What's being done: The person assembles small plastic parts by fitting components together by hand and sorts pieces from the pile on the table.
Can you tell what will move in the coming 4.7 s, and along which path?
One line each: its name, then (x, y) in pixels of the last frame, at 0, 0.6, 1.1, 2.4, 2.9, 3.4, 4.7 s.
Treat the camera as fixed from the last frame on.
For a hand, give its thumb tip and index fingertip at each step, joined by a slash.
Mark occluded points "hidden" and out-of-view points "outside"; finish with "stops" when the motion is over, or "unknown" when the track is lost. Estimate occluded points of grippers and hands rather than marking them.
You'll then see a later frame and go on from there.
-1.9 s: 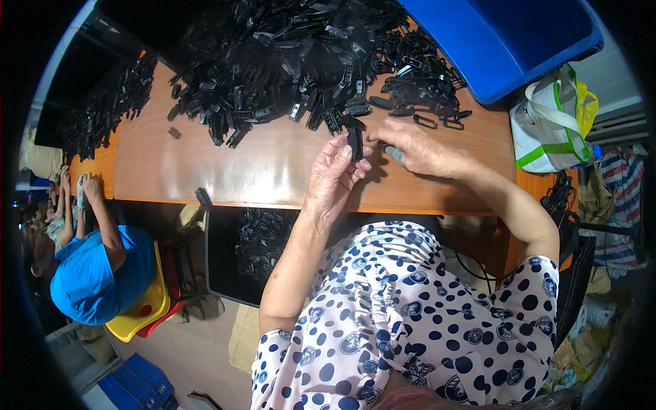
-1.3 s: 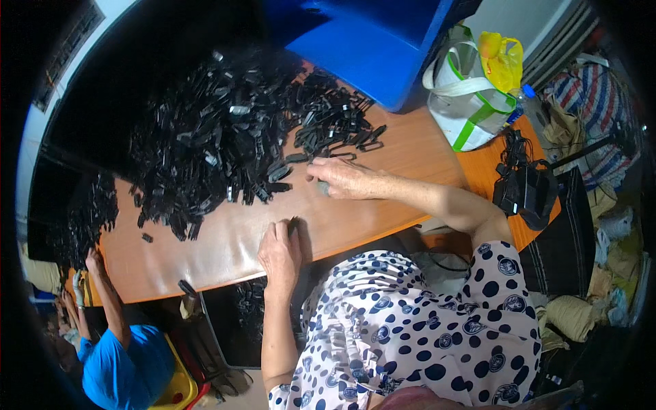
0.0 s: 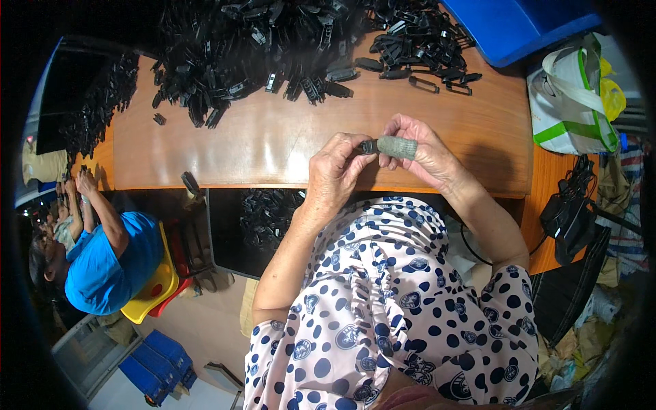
black plastic clip body: (365, 148) (368, 168) (376, 153) hidden hidden hidden hidden
black plastic clip body: hidden (314, 88) (314, 88) (299, 107) (321, 130) (339, 146) (325, 138)
black plastic clip body: (337, 90) (337, 90) (337, 90) (324, 106) stops
black plastic loop frame: (380, 147) (379, 165) hidden hidden hidden hidden hidden
black plastic loop frame: (424, 85) (424, 85) (424, 85) (398, 100) (343, 124) (356, 143) hidden
left hand: (371, 156)/(369, 142) (370, 175)/(366, 162) (379, 161)/(387, 145) (311, 115)/(297, 98) (330, 137)/(324, 121) (343, 155)/(338, 137) (347, 140)/(345, 131)
right hand: (389, 140)/(385, 135) (389, 171)/(384, 164) (389, 161)/(362, 162) (410, 103)/(408, 94) (355, 124)/(349, 112) (365, 145)/(357, 135) (387, 148)/(381, 125)

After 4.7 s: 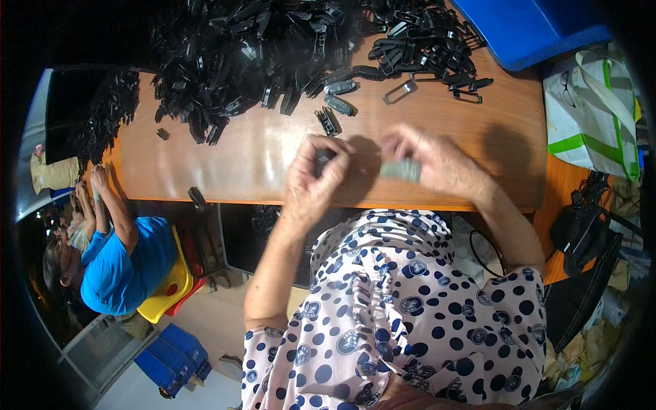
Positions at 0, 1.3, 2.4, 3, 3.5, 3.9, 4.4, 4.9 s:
black plastic clip body: (328, 121) (340, 189) (255, 243) hidden hidden hidden hidden hidden
black plastic clip body: (340, 105) (340, 105) (340, 105) (340, 105) (342, 104) (335, 127) (327, 156) (340, 184)
black plastic loop frame: (400, 91) (353, 184) hidden hidden hidden hidden hidden hidden
black plastic loop frame: hidden hidden hidden hidden (463, 91) (421, 110) (342, 152) (352, 181)
left hand: (346, 160)/(344, 150) (345, 193)/(340, 181) (268, 245)/(268, 230) (210, 204)/(208, 194) (323, 119)/(335, 101) (319, 128)/(320, 121) (332, 167)/(327, 150) (339, 193)/(333, 181)
right hand: (388, 167)/(383, 141) (371, 191)/(356, 174) (265, 249)/(262, 243) (419, 121)/(419, 106) (472, 107)/(466, 87) (432, 119)/(433, 104) (360, 149)/(354, 139) (359, 179)/(358, 166)

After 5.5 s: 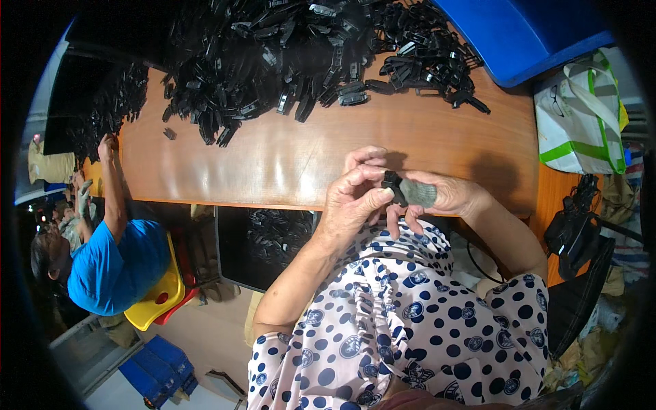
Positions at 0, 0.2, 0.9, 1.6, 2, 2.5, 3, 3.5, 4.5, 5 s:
black plastic clip body: (391, 182) (397, 171) hidden hidden hidden hidden hidden hidden hidden hidden
black plastic clip body: (354, 99) (354, 99) (361, 101) (360, 117) (356, 153) (382, 162) (402, 152) (394, 130) hidden hidden
black plastic clip body: hidden hidden hidden hidden hidden hidden hidden hidden (351, 140) (347, 160)
black plastic loop frame: (476, 104) (476, 104) (468, 106) (411, 127) (367, 147) (391, 161) hidden hidden hidden hidden
black plastic loop frame: hidden hidden hidden hidden hidden hidden (428, 91) (428, 91) (372, 138) (368, 151)
left hand: (391, 192)/(390, 176) (408, 180)/(413, 162) (351, 110)/(346, 102) (363, 123)/(361, 110) (372, 157)/(370, 137) (384, 167)/(384, 150) (408, 168)/(407, 152) (396, 133)/(399, 128) (358, 150)/(350, 132) (354, 163)/(346, 148)
right hand: (402, 188)/(376, 188) (415, 176)/(393, 194) (473, 119)/(473, 106) (411, 133)/(412, 118) (391, 139)/(390, 128) (402, 163)/(404, 150) (416, 158)/(403, 161) (410, 140)/(393, 145) (388, 132)/(376, 123) (376, 147)/(374, 139)

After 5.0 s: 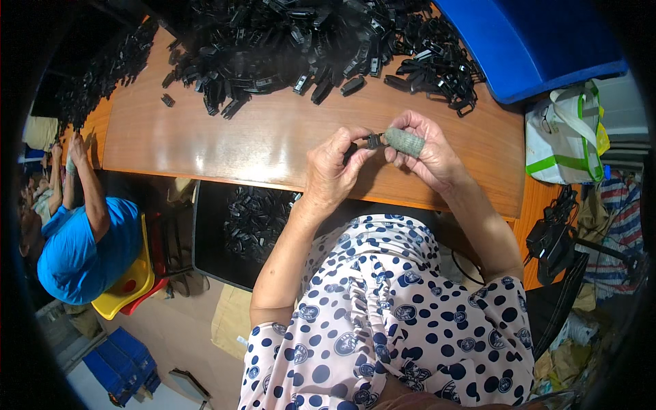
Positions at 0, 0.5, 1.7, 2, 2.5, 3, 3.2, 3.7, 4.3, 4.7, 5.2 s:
black plastic clip body: (364, 145) (390, 165) hidden hidden hidden hidden hidden hidden hidden hidden hidden
black plastic clip body: (353, 85) (353, 85) (353, 85) (360, 83) (358, 90) (375, 134) (362, 136) (366, 149) (382, 167) (405, 162) (406, 146)
black plastic loop frame: (383, 139) (400, 164) hidden hidden hidden hidden hidden hidden hidden hidden hidden
black plastic loop frame: hidden hidden hidden hidden (435, 93) (388, 121) (388, 130) (382, 145) (393, 166) hidden hidden
left hand: (369, 149)/(365, 133) (397, 173)/(394, 159) (287, 186)/(279, 168) (353, 102)/(354, 87) (360, 96)/(357, 82) (379, 142)/(380, 130) (367, 148)/(368, 134) (367, 159)/(367, 141) (378, 174)/(380, 160) (405, 174)/(405, 157) (407, 139)/(412, 141)
right hand: (395, 135)/(391, 128) (406, 167)/(402, 161) (416, 119)/(410, 101) (465, 101)/(461, 85) (439, 104)/(440, 90) (391, 143)/(385, 120) (380, 149)/(376, 123) (396, 142)/(392, 130) (400, 170)/(400, 158) (418, 167)/(401, 163) (418, 164)/(398, 160)

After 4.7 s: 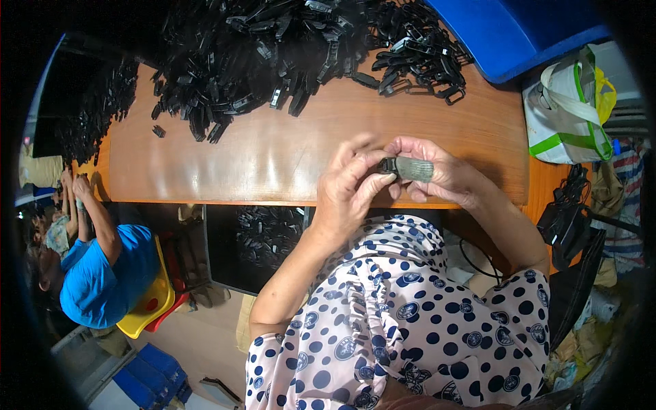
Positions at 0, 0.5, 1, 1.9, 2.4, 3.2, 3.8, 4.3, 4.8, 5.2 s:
black plastic clip body: (385, 166) (384, 149) hidden hidden hidden hidden hidden hidden hidden hidden
black plastic clip body: (298, 101) (298, 101) (300, 99) (342, 147) (367, 159) (403, 150) (403, 142) (394, 145) (345, 145) (333, 218)
black plastic loop frame: hidden hidden (393, 93) (360, 140) (379, 156) hidden hidden hidden hidden hidden
left hand: (388, 179)/(386, 160) (381, 143)/(390, 142) (300, 109)/(290, 98) (356, 157)/(350, 135) (372, 169)/(366, 153) (416, 158)/(419, 149) (418, 151)/(421, 141) (381, 151)/(382, 141) (335, 177)/(320, 161) (343, 227)/(338, 207)
right hand: (399, 170)/(384, 167) (401, 166)/(381, 163) (413, 97)/(404, 87) (376, 137)/(367, 124) (390, 152)/(388, 144) (423, 161)/(391, 166) (421, 153)/(394, 149) (391, 161)/(395, 138) (334, 162)/(329, 149) (332, 237)/(318, 211)

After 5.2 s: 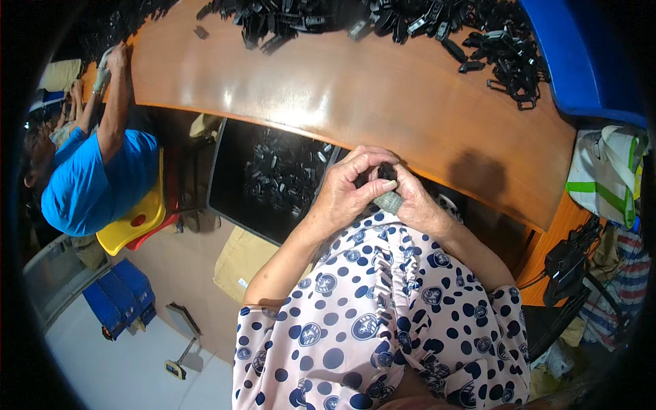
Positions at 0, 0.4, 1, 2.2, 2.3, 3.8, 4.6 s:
black plastic clip body: (385, 172) (376, 189) hidden hidden hidden hidden hidden
black plastic clip body: (454, 49) (454, 49) (454, 49) (421, 118) (422, 119) (437, 133) (465, 109)
black plastic loop frame: (472, 67) (472, 67) (472, 67) (446, 117) (446, 118) (451, 135) hidden
left hand: (393, 185)/(393, 163) (379, 196)/(380, 183) (399, 88)/(415, 71) (426, 128)/(430, 110) (425, 129)/(428, 110) (440, 143)/(440, 126) (477, 116)/(480, 111)
right hand: (375, 193)/(369, 160) (374, 213)/(369, 185) (480, 91)/(485, 70) (448, 124)/(439, 111) (448, 126)/(440, 111) (452, 140)/(451, 132) (481, 120)/(449, 111)

